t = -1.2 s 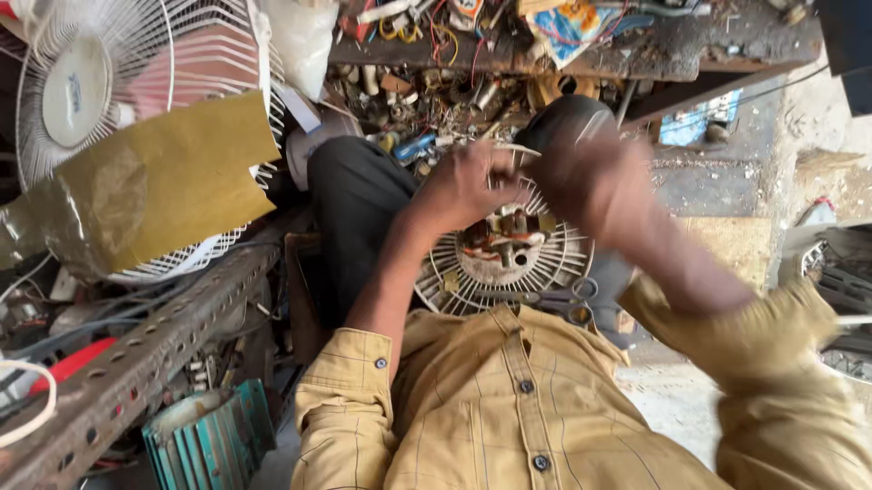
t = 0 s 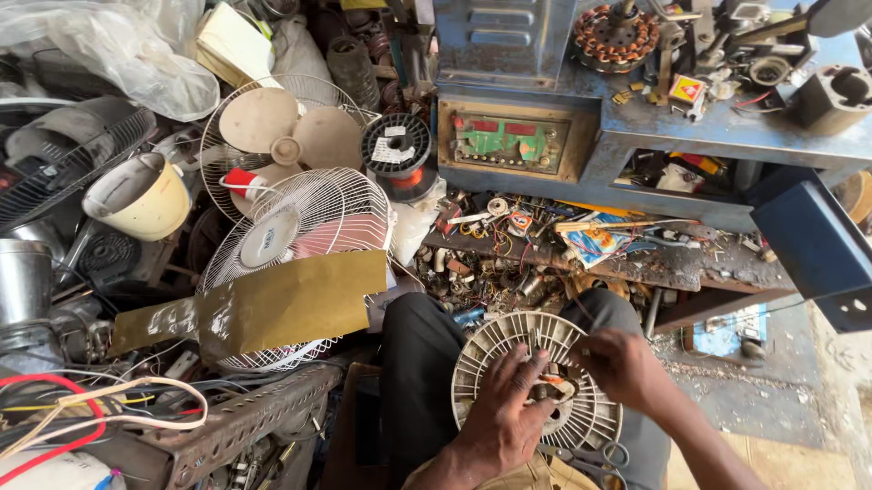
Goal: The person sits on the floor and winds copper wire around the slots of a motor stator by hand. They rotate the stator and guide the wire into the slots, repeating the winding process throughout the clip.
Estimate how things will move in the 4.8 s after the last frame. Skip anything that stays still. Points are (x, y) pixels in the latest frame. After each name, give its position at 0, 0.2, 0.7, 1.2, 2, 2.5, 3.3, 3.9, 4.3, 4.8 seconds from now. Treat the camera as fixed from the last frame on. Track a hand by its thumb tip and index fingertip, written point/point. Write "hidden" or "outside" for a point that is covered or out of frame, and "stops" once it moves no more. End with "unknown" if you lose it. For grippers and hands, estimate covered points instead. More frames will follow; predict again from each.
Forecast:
thin copper wire strand: (572, 357) (548, 353) hidden hidden (606, 374) hidden hidden (555, 329) (561, 336) (568, 344)
left hand: (547, 415)/(548, 398) (534, 398)/(531, 384) (538, 392)/(537, 359) (543, 386)/(538, 374) (553, 415)/(572, 395) (533, 378)/(535, 361) (543, 379)/(548, 375) (546, 346)/(548, 341) (539, 390)/(547, 388) (548, 421)/(553, 385)
right hand: (576, 359)/(572, 351) (548, 352)/(546, 348) (548, 341)/(549, 341) (553, 344)/(555, 344) (607, 399)/(596, 390) (645, 426)/(639, 410) (567, 428)/(568, 428) (563, 331)/(570, 327) (584, 428)/(572, 417) (566, 348)/(562, 339)

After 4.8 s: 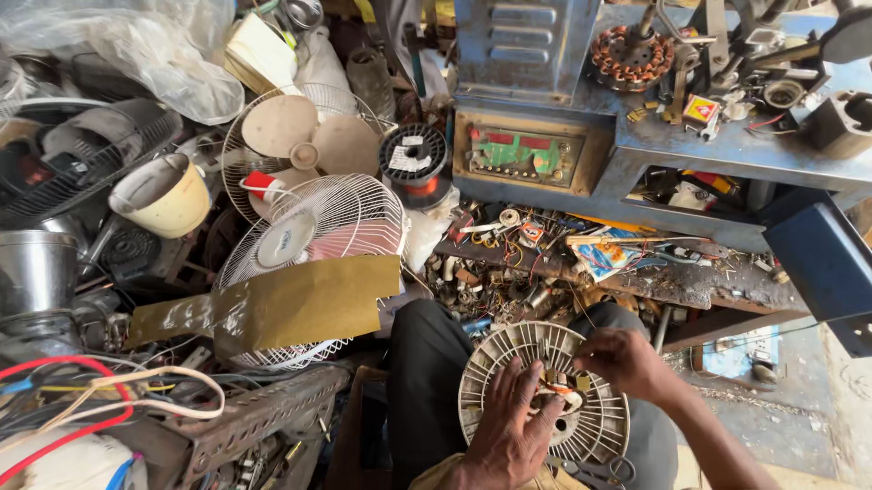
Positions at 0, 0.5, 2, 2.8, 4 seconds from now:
thin copper wire strand: (576, 357) (581, 336) hidden (575, 333) (581, 330)
left hand: (555, 433)/(560, 397) (583, 413)/(583, 396) (563, 418)/(568, 343) (556, 385)/(549, 375) (556, 388)/(550, 371)
right hand: (575, 361)/(571, 351) (561, 354)/(559, 338) (559, 362)/(568, 350) (554, 350)/(553, 338) (554, 347)/(555, 339)

